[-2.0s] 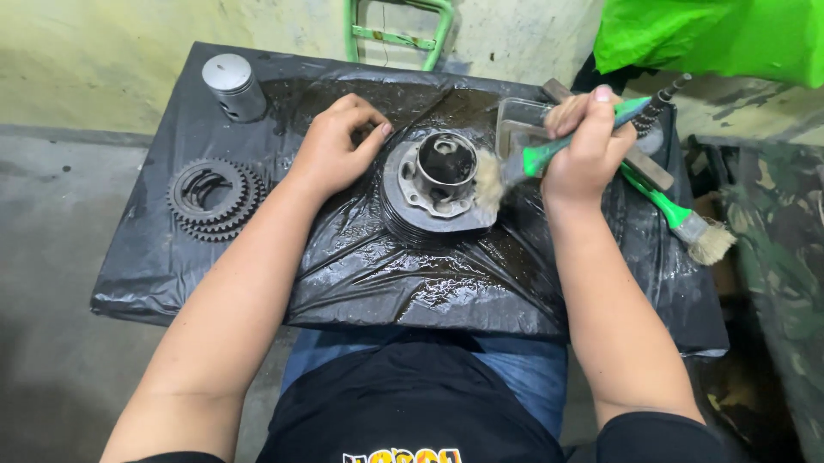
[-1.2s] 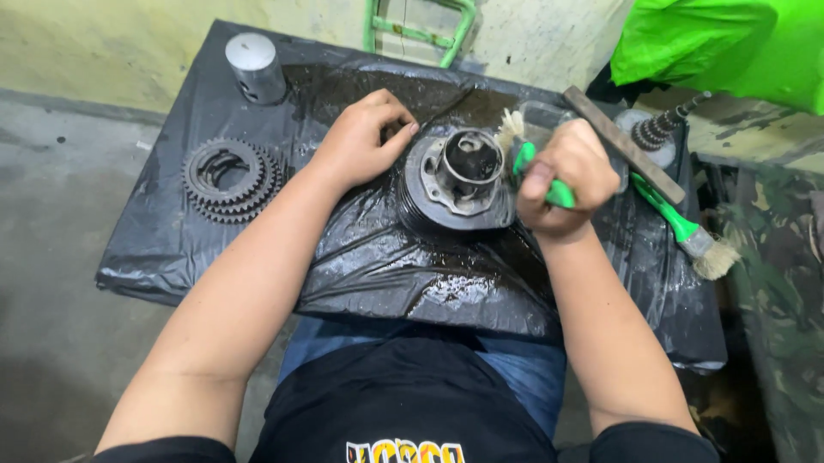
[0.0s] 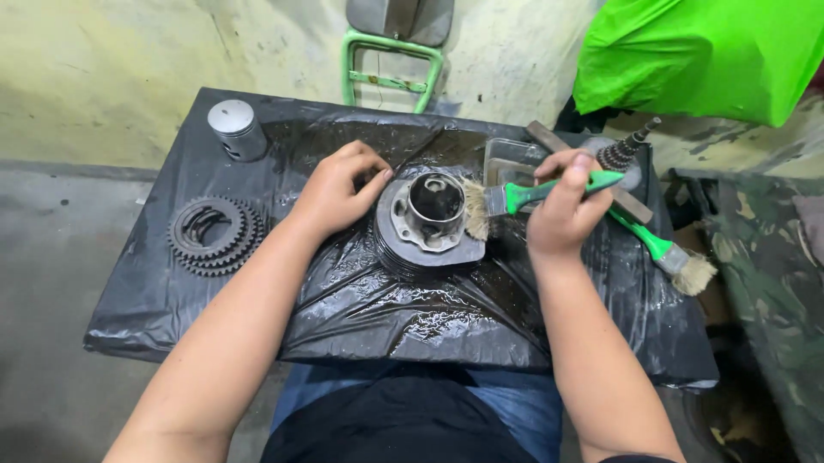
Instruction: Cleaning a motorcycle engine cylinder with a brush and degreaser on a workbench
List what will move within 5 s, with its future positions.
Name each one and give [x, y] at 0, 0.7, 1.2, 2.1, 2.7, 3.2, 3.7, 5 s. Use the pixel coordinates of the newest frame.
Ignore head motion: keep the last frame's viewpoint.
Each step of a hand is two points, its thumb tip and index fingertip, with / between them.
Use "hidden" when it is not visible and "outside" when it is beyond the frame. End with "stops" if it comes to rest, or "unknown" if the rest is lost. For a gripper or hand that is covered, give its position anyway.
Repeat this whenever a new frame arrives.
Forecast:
green-handled paintbrush: [530, 194] [536, 187] [530, 193] [522, 217] [537, 185] [529, 207] [528, 203] [523, 191]
right hand: [582, 152]/[545, 177] [551, 174]/[530, 188] [537, 159]/[516, 192] [523, 173]/[512, 214] [549, 151]/[527, 186] [539, 163]/[523, 203] [543, 162]/[526, 206] [548, 159]/[523, 191]

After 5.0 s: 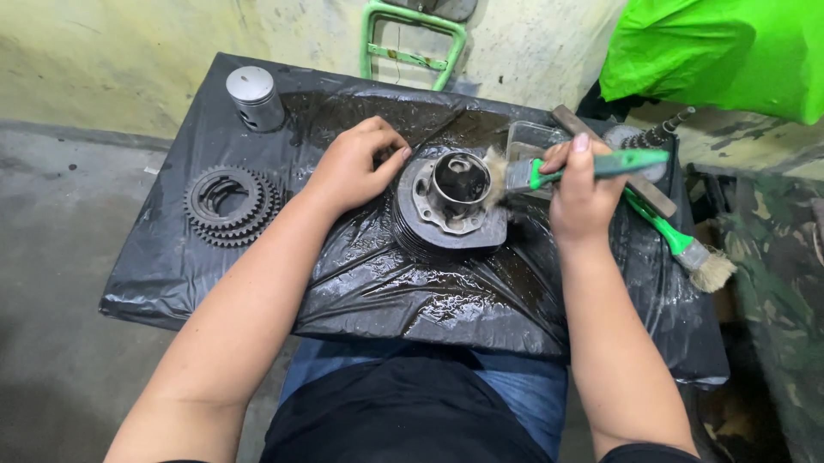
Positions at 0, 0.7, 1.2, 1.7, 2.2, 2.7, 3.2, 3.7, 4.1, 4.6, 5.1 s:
green-handled paintbrush: [551, 172] [540, 206] [472, 221] [420, 133] [481, 113] [526, 135] [450, 107] [502, 118] [475, 105] [506, 113] [480, 116]
left hand: [406, 153]/[406, 150] [406, 154]/[405, 150] [396, 142]/[399, 140] [367, 115]/[379, 108] [373, 118]/[382, 116] [378, 123]/[383, 119] [379, 125]/[388, 121] [383, 129]/[392, 126] stops
right hand: [582, 140]/[551, 173] [557, 173]/[535, 216] [454, 204]/[464, 238] [398, 96]/[431, 131] [469, 66]/[481, 106] [515, 93]/[519, 135] [439, 62]/[439, 117] [492, 84]/[488, 124] [466, 64]/[473, 87] [502, 82]/[507, 105] [489, 86]/[485, 111]

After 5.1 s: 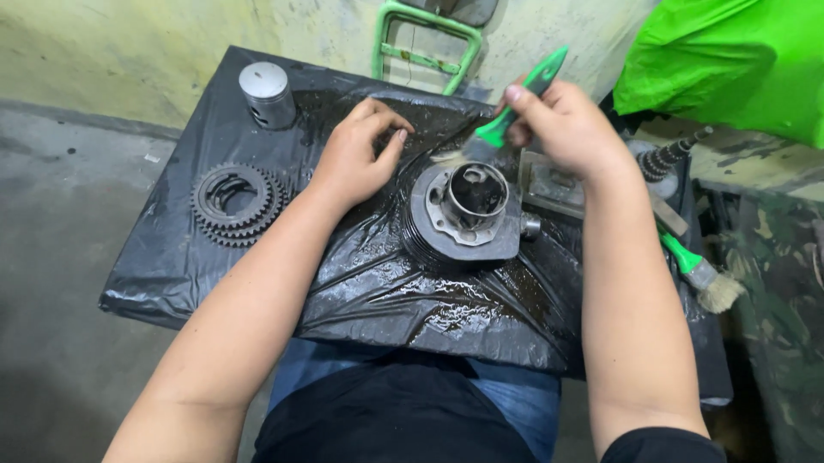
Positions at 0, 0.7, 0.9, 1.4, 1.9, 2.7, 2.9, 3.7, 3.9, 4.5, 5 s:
green-handled paintbrush: [500, 125] [515, 136] [537, 134] [529, 135] [500, 135] [506, 131] [531, 133] [550, 131] [499, 137] [505, 140] [526, 123]
right hand: [511, 95]/[505, 119] [532, 111]/[512, 123] [549, 103]/[528, 118] [541, 104]/[523, 121] [518, 115]/[501, 125] [533, 104]/[509, 116] [550, 99]/[526, 121] [571, 94]/[547, 118] [522, 107]/[505, 122] [524, 115]/[512, 124] [545, 104]/[534, 114]

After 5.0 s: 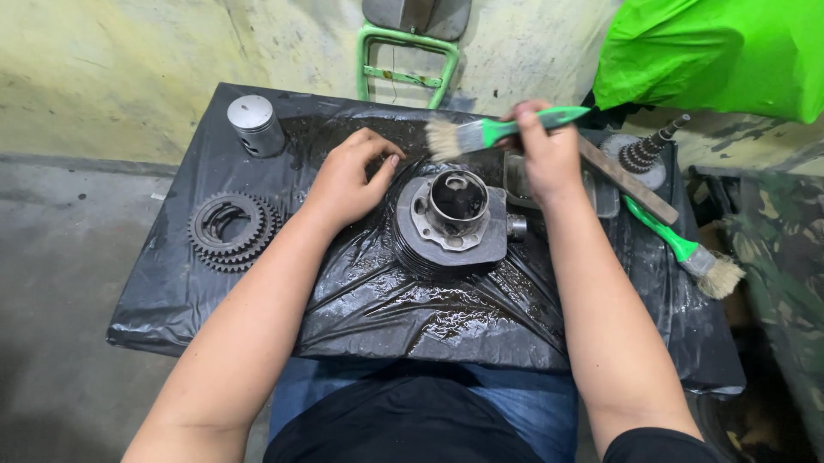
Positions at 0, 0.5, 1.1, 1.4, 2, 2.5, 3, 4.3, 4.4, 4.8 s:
green-handled paintbrush: [503, 129] [508, 140] [503, 142] [493, 146] [503, 145] [483, 151] [475, 151] [493, 148] [513, 146] [476, 149]
right hand: [520, 109]/[511, 119] [522, 106]/[508, 125] [519, 108]/[502, 131] [507, 115]/[494, 134] [517, 111]/[505, 130] [497, 121]/[485, 139] [485, 125]/[478, 141] [503, 119]/[491, 139] [524, 109]/[510, 135] [485, 124]/[474, 141]

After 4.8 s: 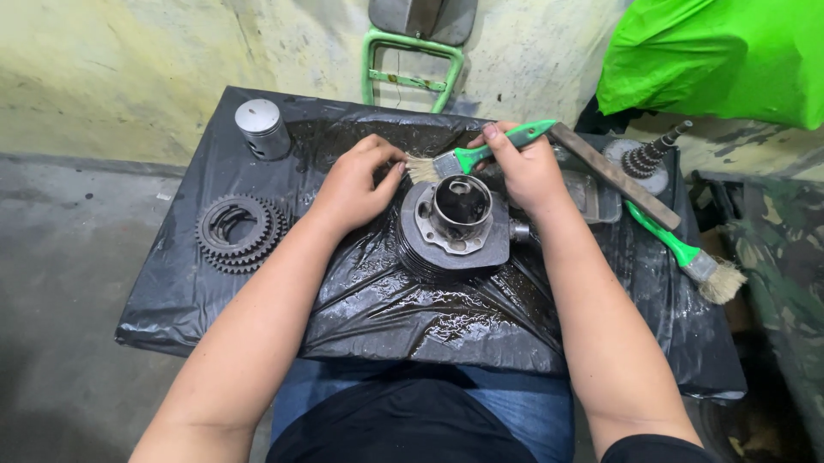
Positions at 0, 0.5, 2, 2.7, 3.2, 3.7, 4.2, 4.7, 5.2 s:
green-handled paintbrush: [479, 153] [475, 156] [529, 144] [523, 145] [479, 155] [540, 138] [530, 147] [502, 148] [488, 154]
right hand: [488, 128]/[477, 145] [492, 130]/[481, 144] [545, 108]/[522, 137] [535, 110]/[520, 132] [488, 134]/[483, 144] [562, 102]/[534, 132] [541, 108]/[525, 132] [516, 116]/[501, 134] [500, 122]/[487, 142]

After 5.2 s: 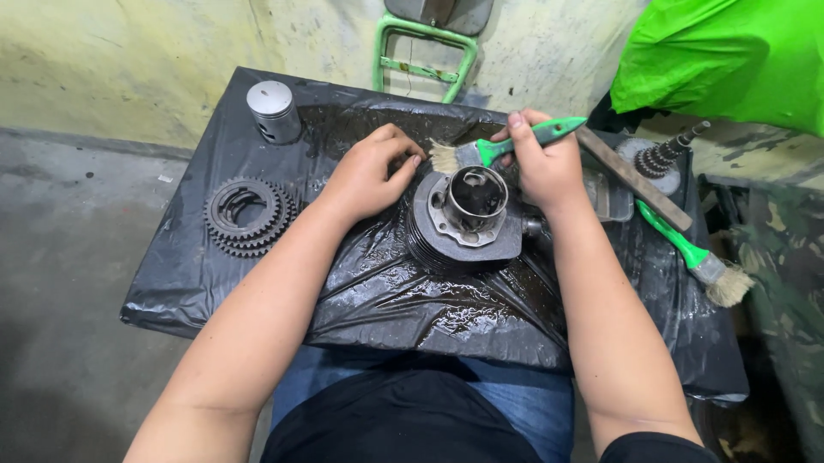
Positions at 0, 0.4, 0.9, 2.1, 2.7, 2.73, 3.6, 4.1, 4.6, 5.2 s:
green-handled paintbrush: [502, 147] [527, 144] [542, 141] [548, 133] [553, 141] [552, 138] [533, 139] [483, 130] [417, 159] [567, 211]
left hand: [416, 160]/[418, 156] [416, 162]/[419, 156] [417, 163]/[420, 157] [418, 163]/[420, 158] [418, 162]/[421, 159] [417, 163]/[421, 159] [418, 163]/[421, 159] [394, 129]/[411, 132] [383, 115]/[405, 121] [396, 128]/[410, 139]
right hand: [516, 115]/[502, 135] [543, 107]/[525, 129] [562, 100]/[539, 128] [570, 94]/[547, 121] [583, 92]/[545, 127] [585, 93]/[545, 126] [561, 94]/[526, 130] [474, 88]/[479, 127] [395, 158]/[422, 177] [583, 168]/[566, 200]

